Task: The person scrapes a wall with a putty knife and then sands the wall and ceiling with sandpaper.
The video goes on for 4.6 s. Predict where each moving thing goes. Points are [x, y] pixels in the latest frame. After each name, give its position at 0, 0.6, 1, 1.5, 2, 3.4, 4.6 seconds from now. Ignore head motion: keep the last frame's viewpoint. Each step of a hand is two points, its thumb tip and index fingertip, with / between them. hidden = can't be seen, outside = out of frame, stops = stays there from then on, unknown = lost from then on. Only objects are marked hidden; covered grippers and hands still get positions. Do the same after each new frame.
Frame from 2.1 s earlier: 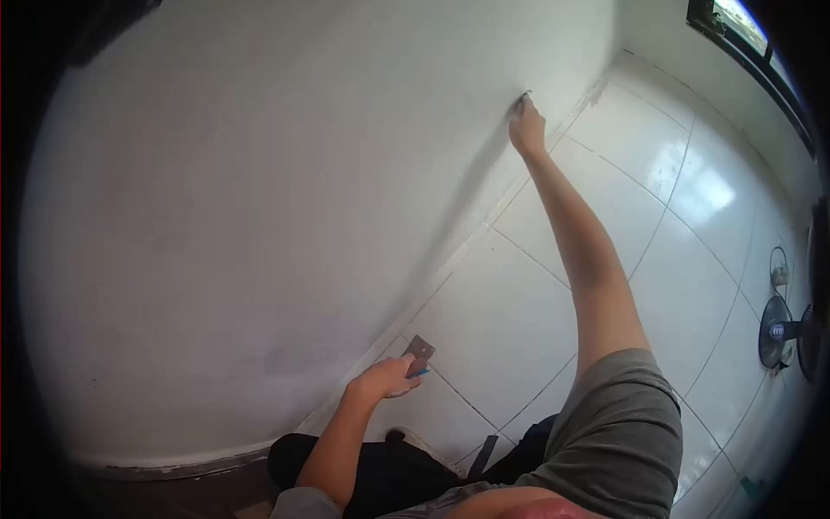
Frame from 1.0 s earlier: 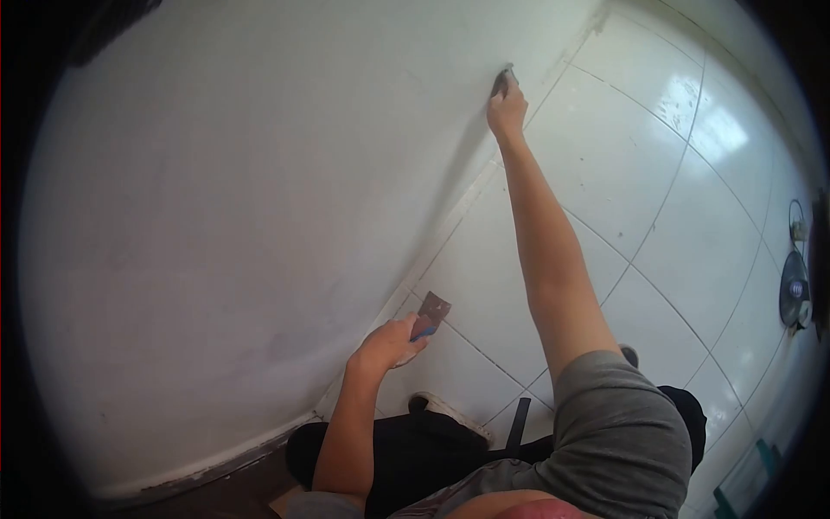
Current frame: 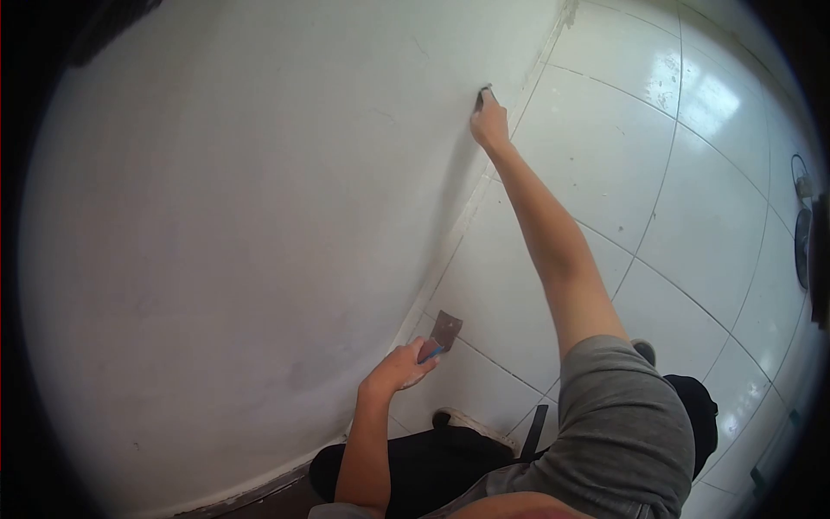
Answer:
worn sandpaper sheet with light blue backing: [485, 96] [490, 88] [493, 92] [495, 90] [497, 104] [454, 219] [435, 233]
left hand: [439, 362]/[425, 350] [438, 357]/[426, 348] [442, 355]/[429, 346] [439, 354]/[427, 345] [438, 356]/[428, 347] [427, 361]/[418, 354] [421, 363]/[410, 354]
right hand: [480, 109]/[483, 86] [487, 111]/[490, 82] [494, 113]/[492, 88] [488, 109]/[495, 81] [489, 120]/[496, 102] [448, 229]/[455, 208] [433, 246]/[437, 218]

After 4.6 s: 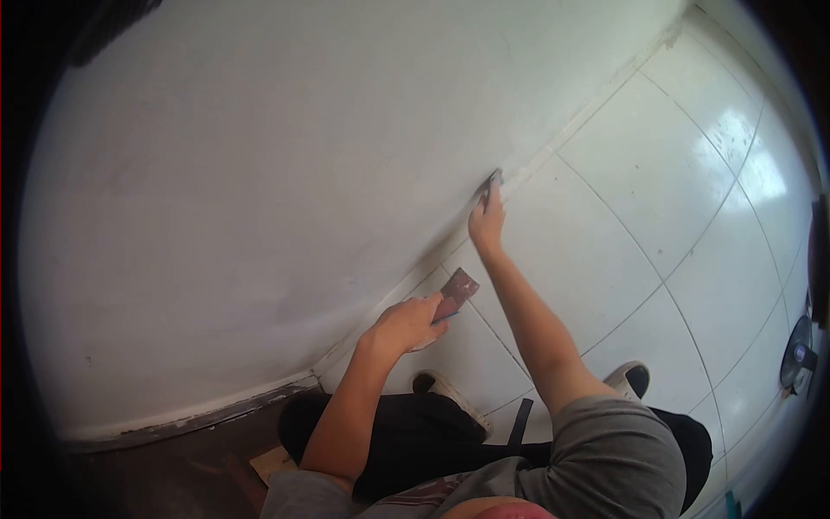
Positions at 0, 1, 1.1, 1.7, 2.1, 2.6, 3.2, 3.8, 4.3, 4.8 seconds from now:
worn sandpaper sheet with light blue backing: [492, 186] [429, 192] [416, 189] [393, 187] [408, 197] [427, 195] [401, 179] [390, 176] [409, 184] [386, 174]
folded red sandpaper with bright blue backing: [445, 309] [443, 310] [445, 312] [444, 313] [443, 311] [444, 309] [452, 311] [458, 313] [456, 313] [461, 318]
right hand: [485, 198]/[499, 171] [427, 208]/[412, 185] [419, 207]/[401, 185] [413, 208]/[388, 183] [423, 218]/[402, 193] [447, 215]/[424, 193] [418, 199]/[392, 176] [409, 192]/[378, 176] [403, 197]/[387, 172] [389, 201]/[378, 166]

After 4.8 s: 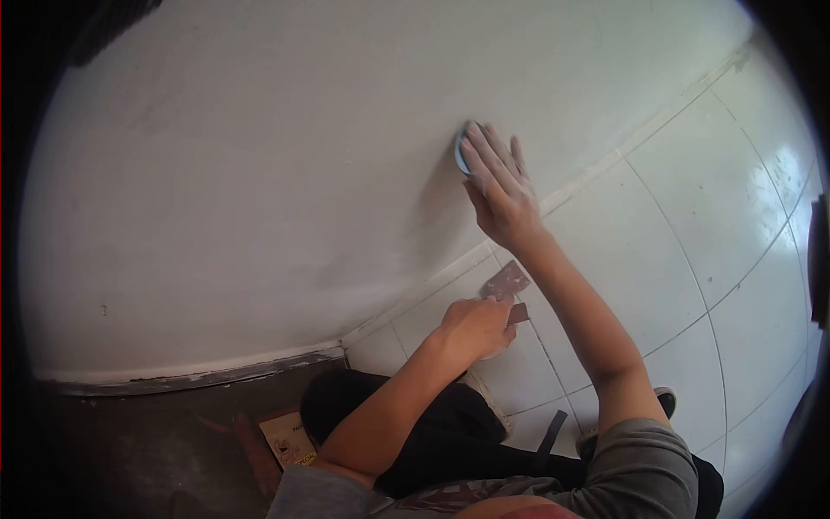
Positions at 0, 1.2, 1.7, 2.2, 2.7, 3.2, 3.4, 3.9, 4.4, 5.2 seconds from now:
worn sandpaper sheet with light blue backing: [468, 149] [481, 148] [468, 170] [482, 172] [488, 172] [492, 180] [507, 190] [513, 164] [529, 181] [482, 216]
folded red sandpaper with bright blue backing: [516, 314] [504, 321] [500, 311] [501, 320] [505, 319] [504, 300] [502, 297] [511, 306] [482, 239] [441, 227]
left hand: [512, 329]/[501, 309] [515, 334]/[496, 317] [503, 323]/[495, 323] [520, 331]/[502, 309] [517, 333]/[498, 308] [509, 308]/[494, 301] [509, 298]/[491, 299] [519, 303]/[493, 301] [509, 253]/[476, 236] [470, 196]/[468, 203]
right hand: [465, 179]/[462, 139] [483, 168]/[473, 140] [480, 195]/[463, 167] [490, 194]/[476, 166] [489, 191]/[480, 164] [497, 198]/[488, 171] [509, 213]/[503, 187] [515, 179]/[510, 153] [538, 169]/[538, 179] [476, 232]/[480, 214]

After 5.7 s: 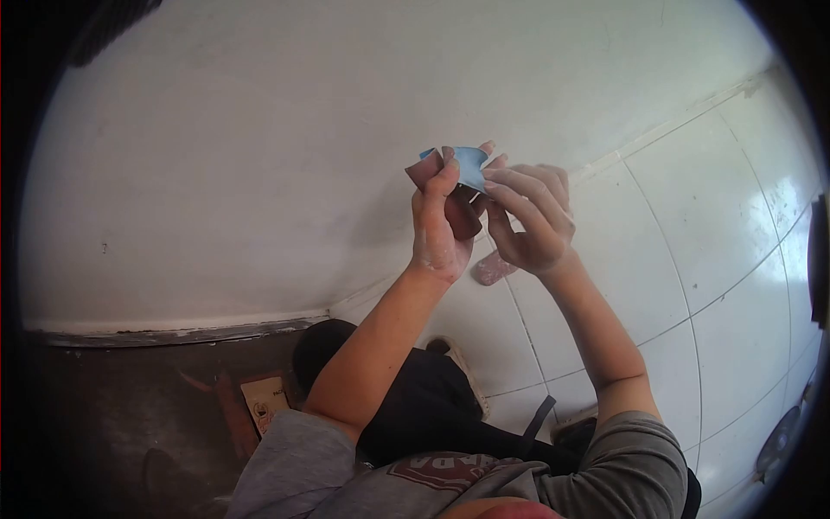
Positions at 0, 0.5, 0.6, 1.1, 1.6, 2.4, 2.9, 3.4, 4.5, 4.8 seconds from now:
worn sandpaper sheet with light blue backing: [472, 170] [437, 180] [430, 179] [423, 184] [425, 197] [544, 125] [445, 146] [505, 108] [445, 198] [473, 178]
folded red sandpaper with bright blue backing: [440, 192] [387, 185] [377, 187] [382, 190] [383, 212] [449, 266] [456, 270] [461, 270] [464, 272] [464, 277]
left hand: [448, 162]/[465, 146] [399, 174]/[427, 137] [390, 179]/[400, 141] [393, 192]/[443, 132] [384, 169]/[415, 175] [456, 282]/[436, 266] [461, 285]/[440, 269] [467, 285]/[448, 270] stops
right hand: [488, 205]/[488, 186] [456, 214]/[443, 197] [457, 213]/[443, 194] [432, 236]/[418, 181] [436, 230]/[416, 181] [523, 119]/[542, 165] [405, 160]/[438, 164] [479, 111]/[491, 116] [442, 200]/[444, 202] [463, 178]/[464, 179]

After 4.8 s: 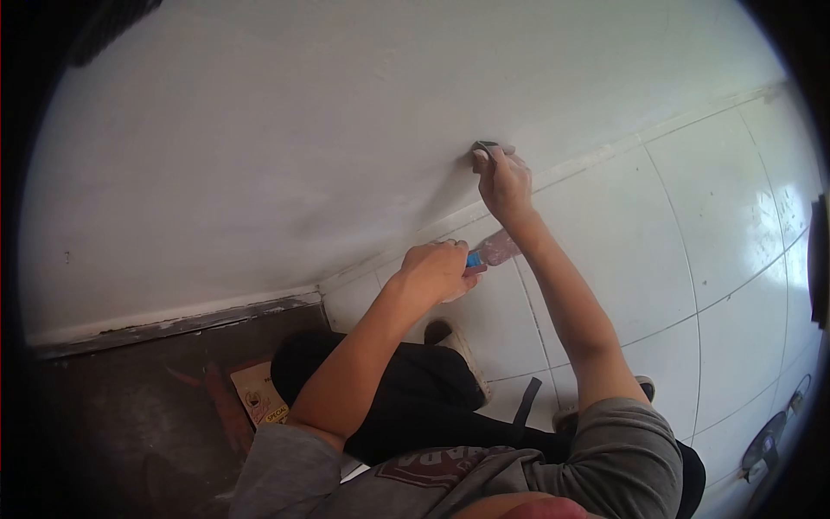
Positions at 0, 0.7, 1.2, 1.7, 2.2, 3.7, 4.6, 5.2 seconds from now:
worn sandpaper sheet with light blue backing: [489, 152] [590, 110] [577, 113] [606, 112] [581, 102] [581, 119] [575, 123] [597, 117]
folded red sandpaper with bright blue backing: [473, 262] [489, 264] [494, 263] [494, 264] [487, 263] [494, 264] stops
left hand: [477, 276]/[455, 259] [495, 283]/[472, 265] [500, 280]/[476, 263] [499, 280]/[477, 262] [493, 278]/[471, 262] [497, 279]/[476, 263] [499, 287]/[478, 268] [497, 286]/[475, 266]
right hand: [478, 151]/[479, 153] [605, 97]/[571, 105] [593, 100]/[558, 106] [626, 103]/[600, 104] [593, 87]/[565, 99] [592, 103]/[576, 108] [601, 110]/[574, 114] [629, 105]/[592, 111]

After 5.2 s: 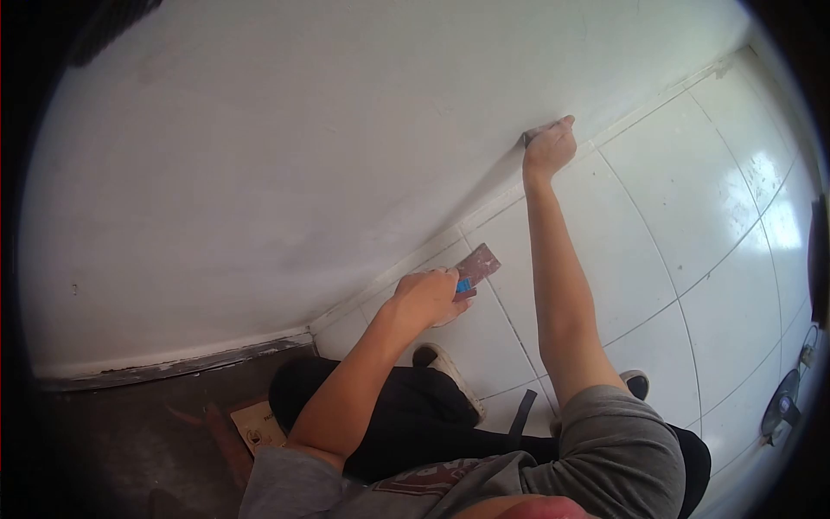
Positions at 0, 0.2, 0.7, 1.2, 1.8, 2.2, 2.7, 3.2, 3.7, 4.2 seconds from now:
worn sandpaper sheet with light blue backing: [542, 132] [524, 120] [526, 115] [538, 116] [518, 123] [546, 114] [547, 122] [554, 129] [497, 52] [551, 150]
right hand: [570, 115]/[537, 127] [546, 99]/[527, 118] [535, 105]/[528, 101] [548, 107]/[542, 105] [525, 114]/[522, 110] [558, 106]/[548, 107] [559, 111]/[550, 111] [562, 121]/[558, 118] [482, 62]/[482, 53] [561, 142]/[551, 139]

